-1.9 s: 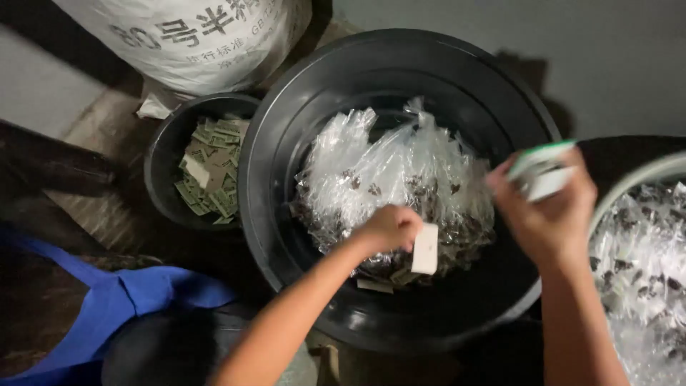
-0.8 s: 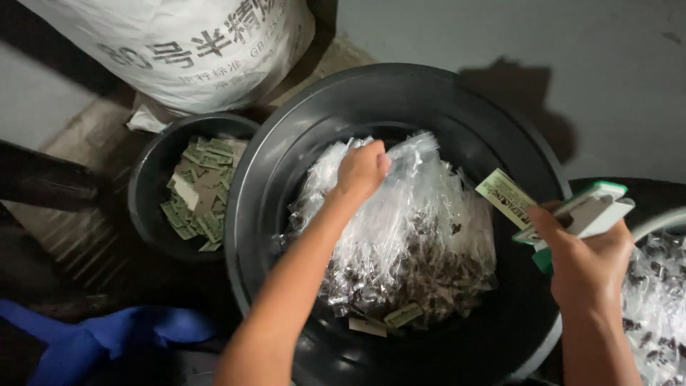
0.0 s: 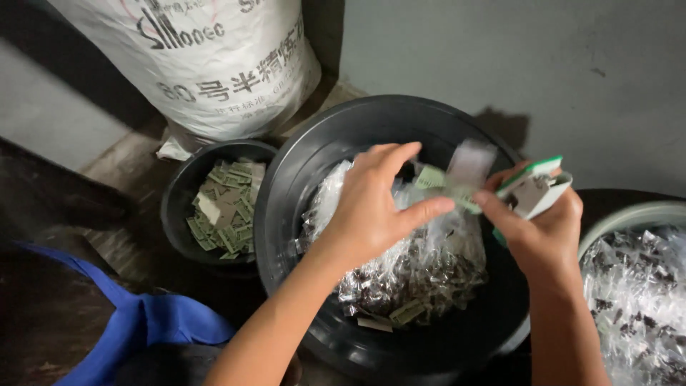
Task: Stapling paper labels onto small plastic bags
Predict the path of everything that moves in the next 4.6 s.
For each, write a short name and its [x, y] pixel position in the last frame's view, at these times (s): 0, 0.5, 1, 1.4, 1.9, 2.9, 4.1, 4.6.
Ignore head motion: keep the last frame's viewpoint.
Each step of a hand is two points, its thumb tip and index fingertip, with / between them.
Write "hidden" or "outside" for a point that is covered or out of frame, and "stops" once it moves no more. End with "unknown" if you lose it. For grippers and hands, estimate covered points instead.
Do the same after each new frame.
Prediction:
green and white stapler: [533, 191] [523, 205] [516, 200] [493, 202] [559, 199] [518, 204] [497, 205] [525, 199]
green paper label: [447, 188] [444, 208] [443, 219] [450, 231] [499, 177] [451, 198] [460, 234] [439, 222]
bunch of small clear plastic bags: [456, 204] [438, 252] [445, 250] [443, 277] [469, 208] [454, 224] [458, 260] [448, 244]
left hand: [448, 204]/[419, 147] [457, 229]/[466, 208] [452, 225]/[445, 221] [467, 244]/[452, 235] [437, 175]/[428, 186] [447, 236]/[434, 227] [462, 236]/[460, 232] [424, 225]/[420, 237]
right hand: [478, 195]/[500, 187] [472, 210]/[491, 201] [508, 181]/[499, 193] [490, 175]/[486, 200] [523, 186]/[545, 173] [471, 203]/[491, 195] [495, 188]/[489, 202] [519, 175]/[523, 190]

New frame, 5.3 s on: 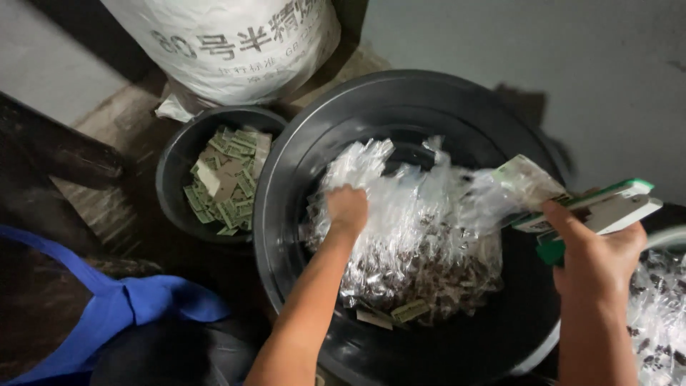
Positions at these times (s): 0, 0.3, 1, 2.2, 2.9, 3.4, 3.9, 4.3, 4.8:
green and white stapler: [592, 214] [578, 211] [565, 209] [575, 226] [545, 202] [537, 198] [516, 204] [513, 208] [520, 208]
green paper label: [530, 182] [512, 186] [494, 190] [495, 220] [475, 221] [465, 221] [475, 236] [465, 195] [474, 200]
bunch of small clear plastic bags: [491, 202] [480, 216] [478, 229] [477, 258] [489, 263] [467, 257] [465, 281] [445, 236] [451, 241]
left hand: [356, 203]/[357, 199] [373, 176]/[372, 186] [371, 203]/[386, 190] [506, 257]/[529, 224] [485, 234]/[504, 231] [468, 234]/[459, 231] [480, 246]/[466, 241] [454, 204]/[430, 188] [467, 207]/[443, 197]
right hand: [550, 198]/[574, 194] [535, 200]/[559, 192] [519, 207]/[541, 206] [504, 217]/[538, 214] [539, 181]/[533, 201] [533, 174]/[527, 195] [512, 178]/[510, 199] [485, 218]/[498, 206] [487, 214]/[514, 192]

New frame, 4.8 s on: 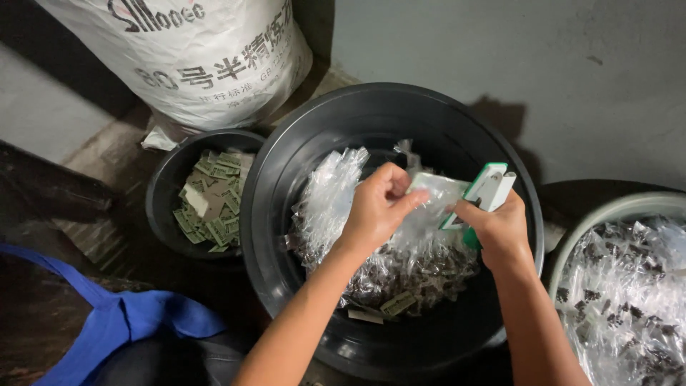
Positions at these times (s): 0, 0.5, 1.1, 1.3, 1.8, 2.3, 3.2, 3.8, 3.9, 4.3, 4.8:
green and white stapler: [482, 196] [451, 200] [463, 211] [459, 205] [573, 218] outside [648, 326] [507, 193] [522, 197] [536, 196] [491, 195]
green paper label: [438, 192] [418, 192] [422, 210] [425, 205] [526, 235] hidden hidden hidden hidden hidden hidden
green paper label: [398, 305] [398, 305] [398, 305] [398, 305] [398, 305] [398, 305] [437, 235] [466, 185] [483, 191] [477, 186] [423, 190]
bunch of small clear plastic bags: [423, 231] [420, 229] [416, 194] [416, 236] [486, 270] outside hidden hidden hidden hidden hidden
bunch of small clear plastic bags: hidden hidden hidden hidden hidden hidden hidden hidden hidden [376, 215] [424, 216]
left hand: [429, 196]/[408, 190] [405, 209]/[400, 199] [422, 220]/[420, 143] [416, 235]/[420, 187] [440, 307]/[440, 287] [378, 305]/[383, 293] [412, 307]/[404, 302] [412, 180]/[415, 181] [385, 190]/[379, 192] [362, 193]/[364, 202] [434, 236]/[413, 233]
right hand: [454, 204]/[476, 183] [435, 208]/[453, 198] [431, 208]/[437, 202] [442, 224]/[461, 209] [558, 238]/[571, 220] outside [597, 307]/[603, 314] [468, 191]/[485, 197] [483, 190]/[503, 189] [496, 193]/[520, 186] [451, 201]/[468, 191]

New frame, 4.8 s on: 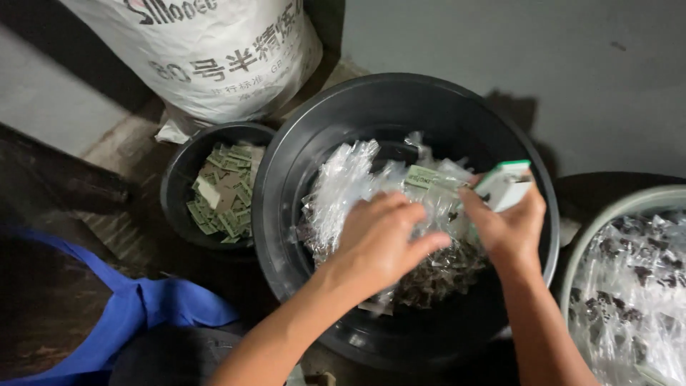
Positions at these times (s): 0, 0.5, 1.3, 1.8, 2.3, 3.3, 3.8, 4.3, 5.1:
green and white stapler: [504, 188] [522, 199] [494, 193] [524, 183] [532, 188] [515, 197] [533, 198] [491, 190] [523, 190]
green paper label: [434, 183] [449, 206] [457, 227] [478, 178] [479, 182] [459, 207] [448, 206] [449, 215] [484, 173]
bunch of small clear plastic bags: [434, 209] [444, 238] [450, 265] [440, 200] [457, 205] [435, 240] [440, 233] [435, 252] [433, 209]
left hand: [443, 229]/[422, 226] [452, 222]/[465, 202] [456, 233]/[453, 222] [421, 163]/[413, 172] [377, 191]/[375, 197] [436, 206]/[454, 199] [432, 212]/[430, 205] [439, 222]/[440, 216] [444, 172]/[452, 155]
right hand: [463, 194]/[480, 184] [475, 205]/[496, 192] [488, 170]/[486, 192] [487, 181]/[506, 173] [494, 183]/[516, 182] [472, 200]/[486, 193] [505, 179]/[510, 175] [477, 174]/[477, 188] [484, 187]/[505, 184]

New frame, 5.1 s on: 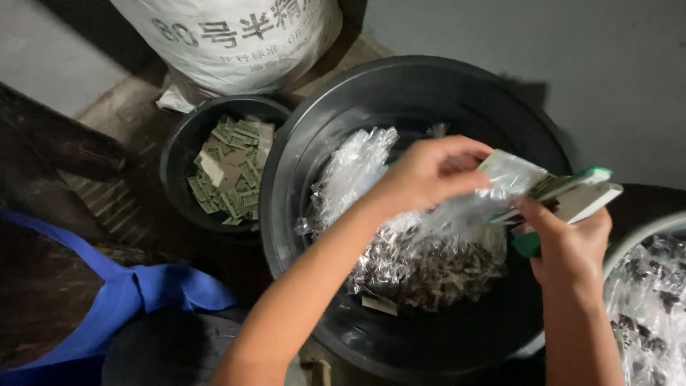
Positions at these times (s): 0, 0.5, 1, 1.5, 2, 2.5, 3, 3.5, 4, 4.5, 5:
green and white stapler: [565, 203] [563, 201] [514, 200] [552, 213] [547, 221] [560, 202] [542, 192] [517, 192] [519, 202] [517, 201] [499, 199]
green paper label: [512, 175] [509, 175] [469, 189] [489, 191] [491, 201] [504, 220] [465, 214] [469, 221] [460, 196] [461, 179] [452, 192]
bunch of small clear plastic bags: [461, 214] [471, 203] [455, 222] [483, 231] [459, 246] [487, 251] [462, 252] [465, 268] [444, 234] [454, 223] [441, 229]
left hand: [482, 176]/[491, 157] [361, 185]/[361, 188] [464, 167]/[450, 171] [524, 213]/[540, 162] [495, 221]/[516, 207] [489, 223]/[497, 217] [462, 230]/[454, 222] [469, 236]/[458, 229] [455, 208]/[430, 189] [469, 242]/[428, 165] [423, 207]/[418, 214]
right hand: [520, 195]/[544, 193] [520, 199]/[541, 194] [477, 208]/[500, 198] [503, 215]/[523, 207] [486, 219]/[516, 207] [557, 180]/[549, 192] [532, 167]/[529, 187] [512, 171]/[514, 184] [476, 209]/[493, 197] [475, 205]/[499, 198] [475, 208]/[493, 202]

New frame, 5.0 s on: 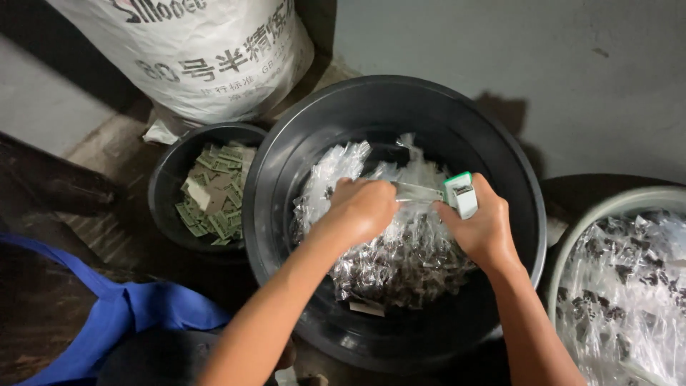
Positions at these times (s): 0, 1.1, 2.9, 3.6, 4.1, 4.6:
green and white stapler: [461, 196] [457, 198] outside [660, 208] [531, 203] [448, 211]
green paper label: [418, 193] [419, 192] outside hidden hidden hidden
green paper label: [367, 308] [367, 308] [367, 308] [367, 308] [379, 281] [393, 248]
bunch of small clear plastic bags: [413, 227] [408, 219] [622, 248] hidden hidden hidden
left hand: [393, 208]/[391, 216] [391, 206]/[404, 190] [395, 312]/[403, 299] [354, 273]/[359, 264] [366, 309]/[369, 317] [384, 237]/[400, 232]
right hand: [442, 206]/[457, 199] [438, 206]/[457, 201] outside unknown

